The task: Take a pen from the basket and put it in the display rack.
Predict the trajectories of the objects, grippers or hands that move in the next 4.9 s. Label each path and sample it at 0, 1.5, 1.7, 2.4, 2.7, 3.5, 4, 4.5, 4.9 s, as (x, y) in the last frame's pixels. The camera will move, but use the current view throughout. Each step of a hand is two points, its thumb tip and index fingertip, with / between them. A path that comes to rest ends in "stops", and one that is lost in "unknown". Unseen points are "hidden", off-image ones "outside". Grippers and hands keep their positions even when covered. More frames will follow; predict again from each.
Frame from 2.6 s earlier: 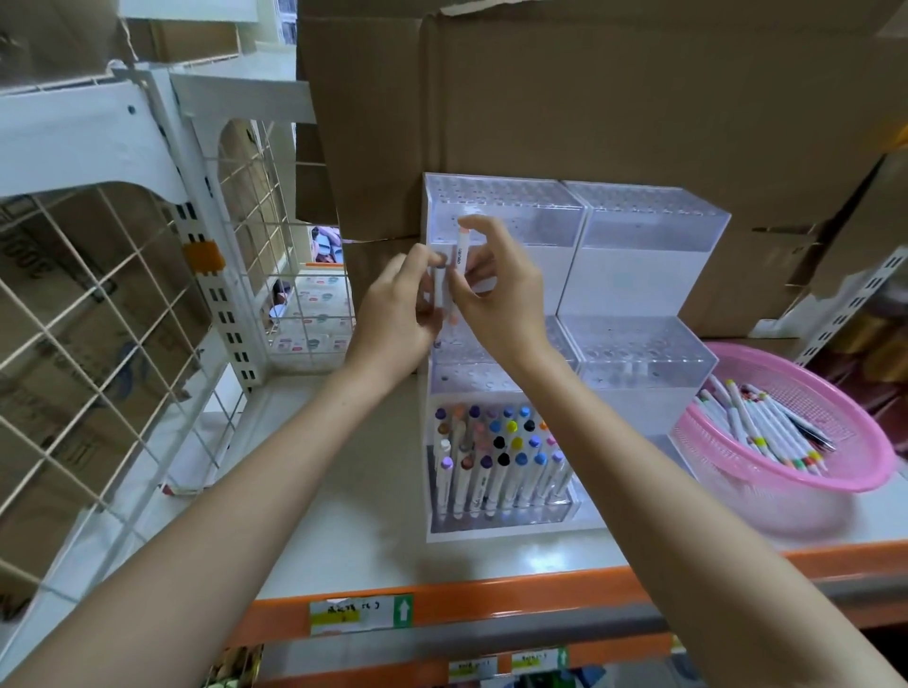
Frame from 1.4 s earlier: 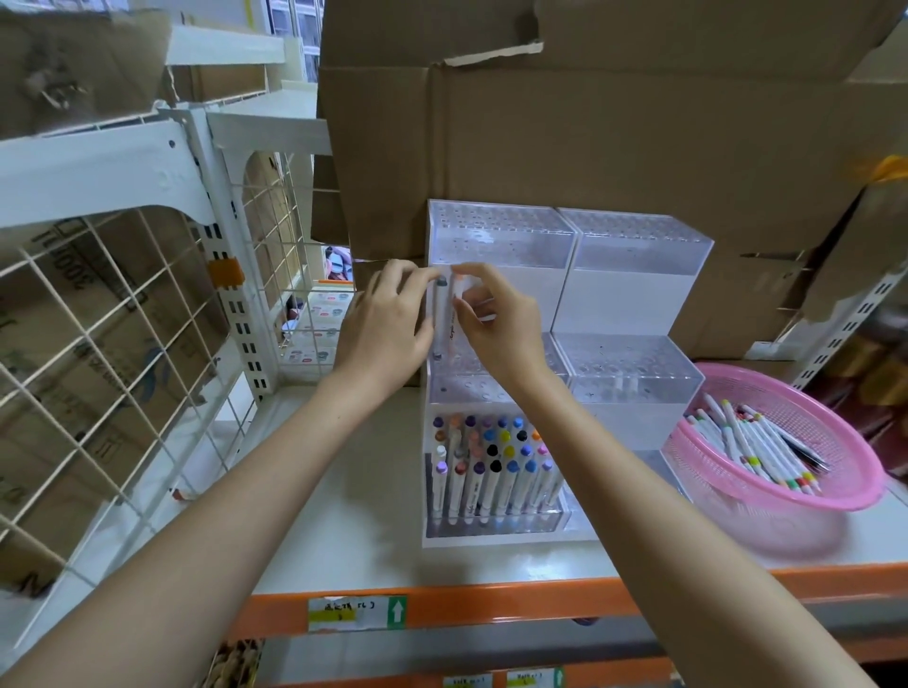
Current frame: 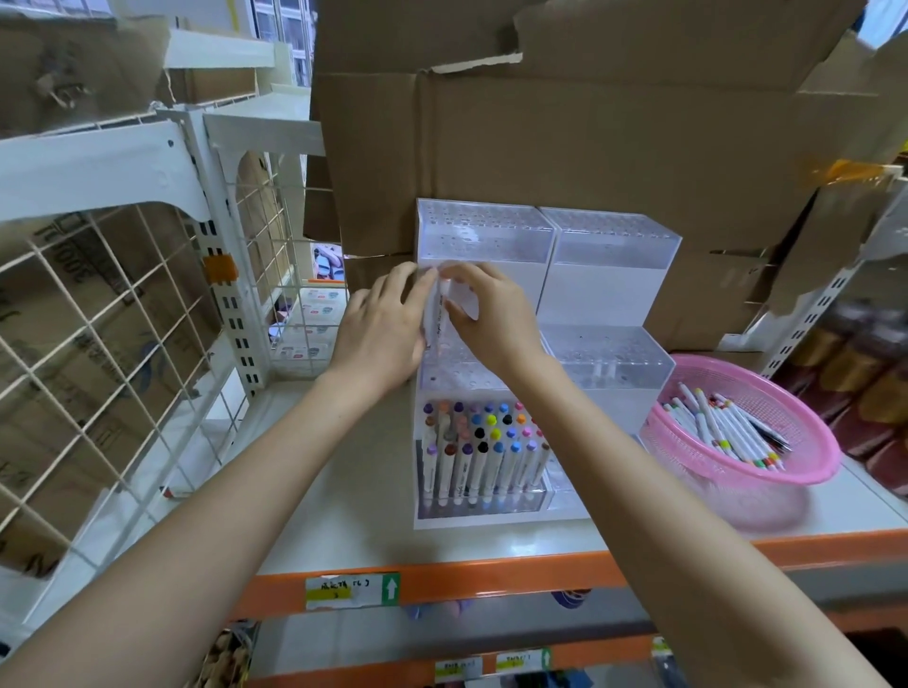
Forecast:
white marker with green cap: hidden hidden hidden (720, 382) (714, 344) (471, 262) (460, 267) (459, 273) (461, 290)
white marker with yellow cap: hidden hidden hidden (767, 382) (739, 344) (503, 260) (478, 259) (480, 266) (480, 268)
left hand: (417, 328)/(426, 267) (711, 430)/(697, 420) (705, 434)/(693, 425) (738, 382)/(735, 341) (731, 340)/(732, 295) (485, 258)/(481, 205) (466, 263)/(468, 214) (466, 265)/(466, 221) (467, 278)/(468, 246)
right hand: (448, 297)/(441, 269) (747, 432)/(737, 424) (742, 434)/(740, 415) (762, 382)/(758, 348) (730, 345)/(735, 301) (495, 257)/(509, 215) (474, 256)/(486, 216) (475, 262)/(491, 227) (477, 263)/(489, 229)

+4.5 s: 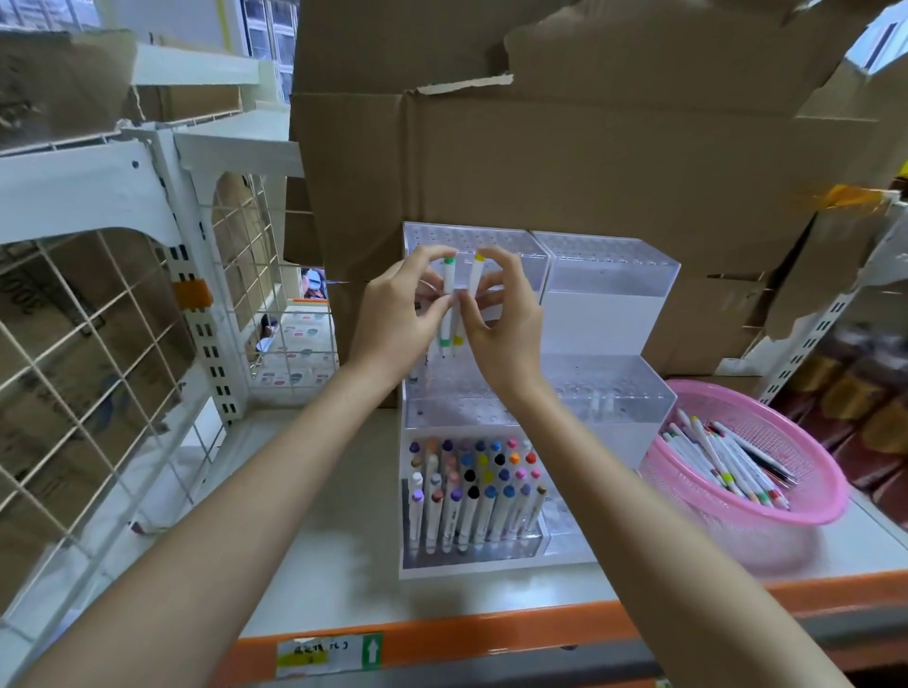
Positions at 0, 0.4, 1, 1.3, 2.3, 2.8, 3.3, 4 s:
white marker with green cap: (447, 302) (450, 319) (445, 342) stops
white marker with yellow cap: (470, 296) (470, 298) (470, 311) (471, 317) (461, 345) stops
left hand: (455, 295)/(454, 249) (455, 308)/(456, 274) (441, 328)/(441, 309) (436, 328)/(443, 301) (422, 342)/(440, 300) (421, 347)/(441, 301) (537, 359)/(546, 323) (728, 446)/(727, 437)
right hand: (464, 290)/(481, 254) (467, 291)/(479, 257) (464, 306)/(477, 272) (468, 309)/(481, 277) (465, 317)/(466, 306) (460, 323)/(472, 309) (555, 363)/(564, 317) (753, 454)/(751, 426)

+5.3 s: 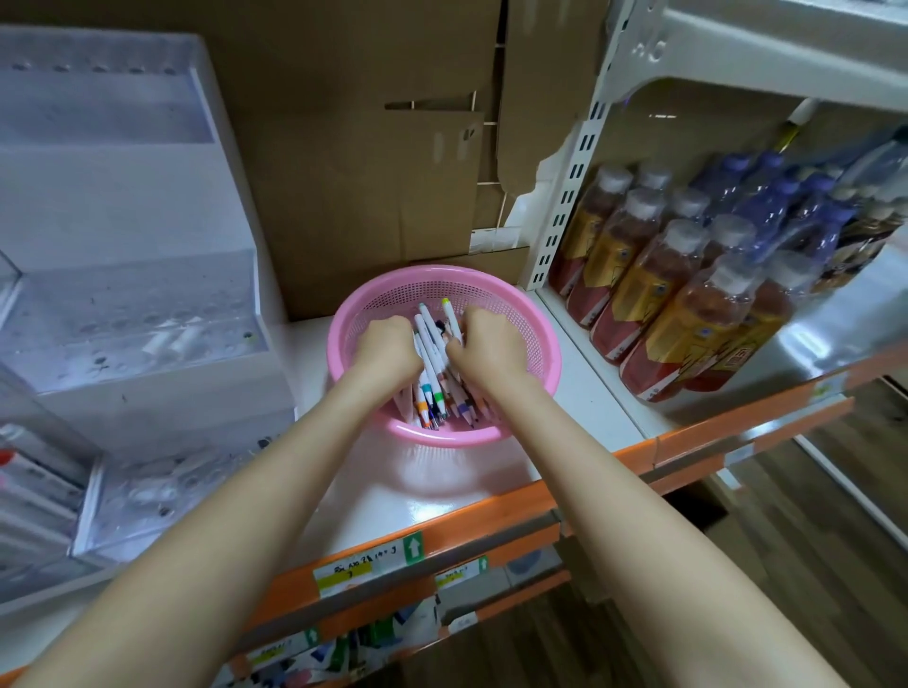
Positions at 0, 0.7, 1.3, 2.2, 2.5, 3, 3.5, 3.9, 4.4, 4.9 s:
white marker with white cap: hidden (419, 318) (173, 248) outside outside outside outside outside outside outside
white marker with lime-yellow cap: (454, 326) (458, 324) (252, 250) outside outside outside outside outside outside outside
left hand: (410, 355)/(415, 357) (423, 322)/(428, 275) (178, 265)/(142, 160) outside outside outside outside outside outside outside
right hand: (456, 337)/(464, 336) (453, 328)/(447, 277) (242, 253)/(228, 148) outside outside outside outside outside outside outside

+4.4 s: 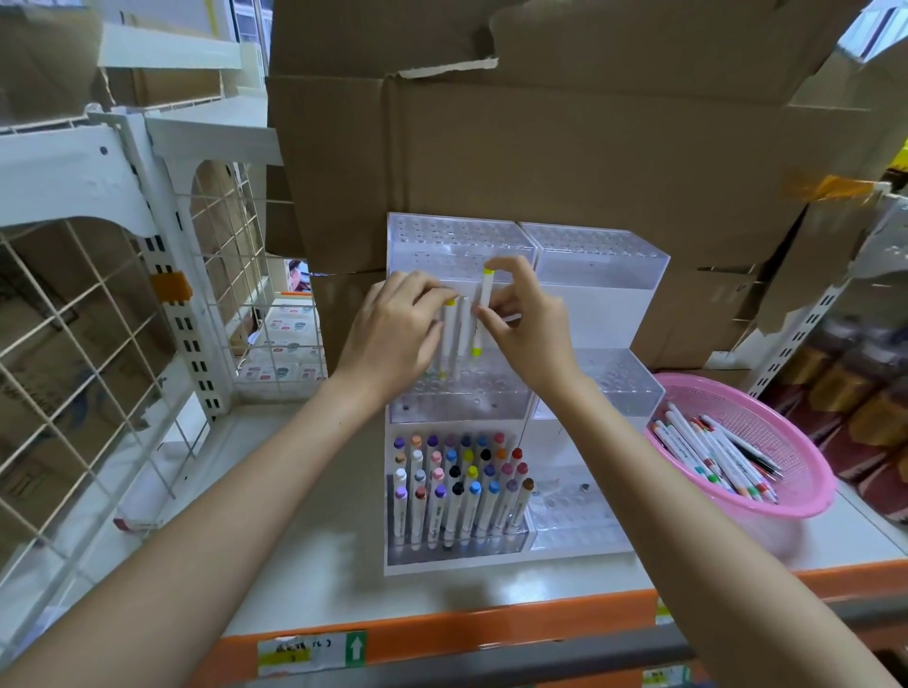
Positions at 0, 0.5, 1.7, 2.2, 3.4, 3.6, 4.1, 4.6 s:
white marker with lime-yellow cap: (482, 311) (477, 330) stops
left hand: (433, 321)/(448, 291) (425, 325)/(445, 294) (418, 327)/(441, 293) (439, 330)/(448, 295) (703, 452)/(695, 442) (683, 453)/(677, 450) (693, 450)/(686, 452) (698, 443)/(690, 444)
right hand: (477, 306)/(489, 270) (475, 324)/(485, 288) (478, 321)/(488, 301) (478, 331)/(484, 291) (720, 460)/(724, 428) (717, 456)/(717, 446) (717, 446)/(719, 447) (733, 450)/(747, 451)

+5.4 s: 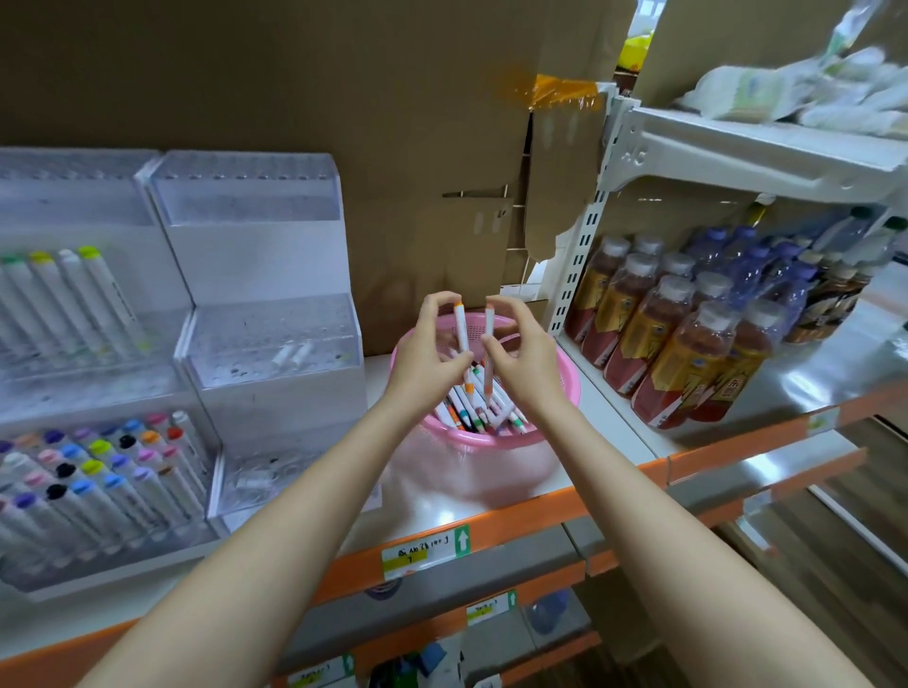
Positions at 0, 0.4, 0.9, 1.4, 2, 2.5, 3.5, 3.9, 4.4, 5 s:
white marker with orange cap: (464, 340) (365, 286) (92, 244) (82, 234) (117, 261) (121, 264) (139, 300) stops
white marker with peach cap: (488, 348) (395, 293) (174, 252) (122, 231) (136, 239) (145, 252) (143, 260) (151, 283) (157, 292) (158, 293)
left hand: (471, 354)/(463, 303) (370, 286)/(354, 228) (90, 237)/(46, 167) (85, 227)/(41, 164) (108, 233)/(92, 207) (111, 234)/(81, 209) (107, 283)/(102, 248) (95, 288)/(101, 241) stops
right hand: (487, 338)/(486, 301) (391, 276)/(391, 234) (162, 233)/(146, 179) (119, 218)/(106, 167) (129, 223)/(124, 184) (135, 229)/(136, 196) (128, 243)/(129, 204) (142, 267)/(143, 235) (152, 280)/(156, 250) (136, 282)/(137, 243)

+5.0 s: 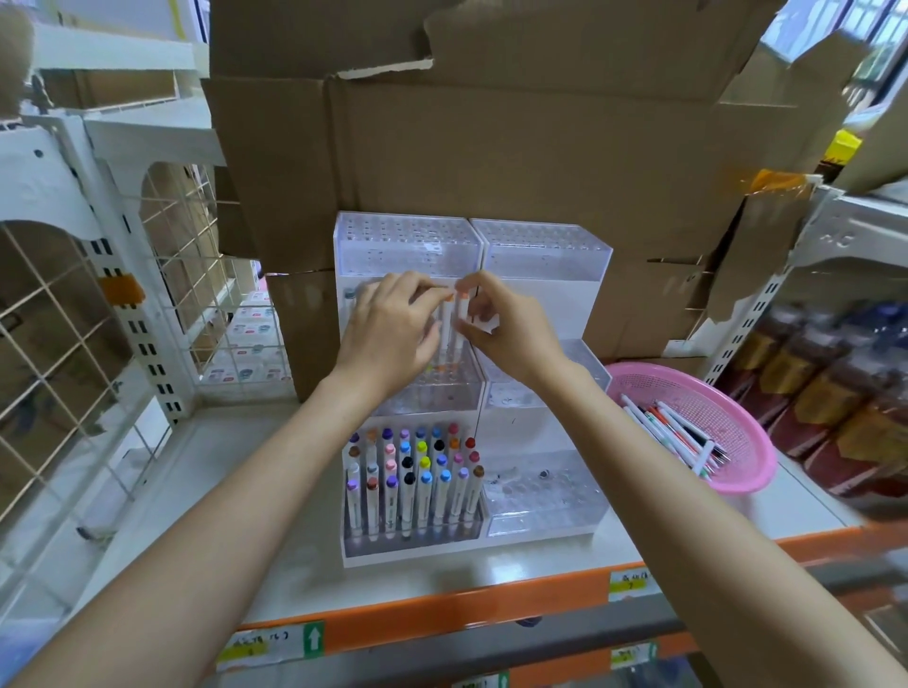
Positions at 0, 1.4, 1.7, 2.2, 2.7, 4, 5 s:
white marker with brown cap: hidden hidden hidden hidden (642, 409) (525, 306) (342, 299)
white marker with green cap: hidden hidden hidden hidden (670, 409) (556, 303) (375, 295)
left hand: (433, 321)/(445, 287) (639, 444)/(636, 443) (646, 429)/(636, 430) (641, 439)/(633, 425) (642, 412)/(638, 379) (530, 296)/(535, 244) (349, 295)/(343, 240)
right hand: (456, 320)/(462, 291) (683, 436)/(673, 413) (670, 438)/(680, 446) (664, 437)/(666, 434) (680, 419)/(662, 378) (555, 299)/(560, 251) (369, 286)/(377, 241)

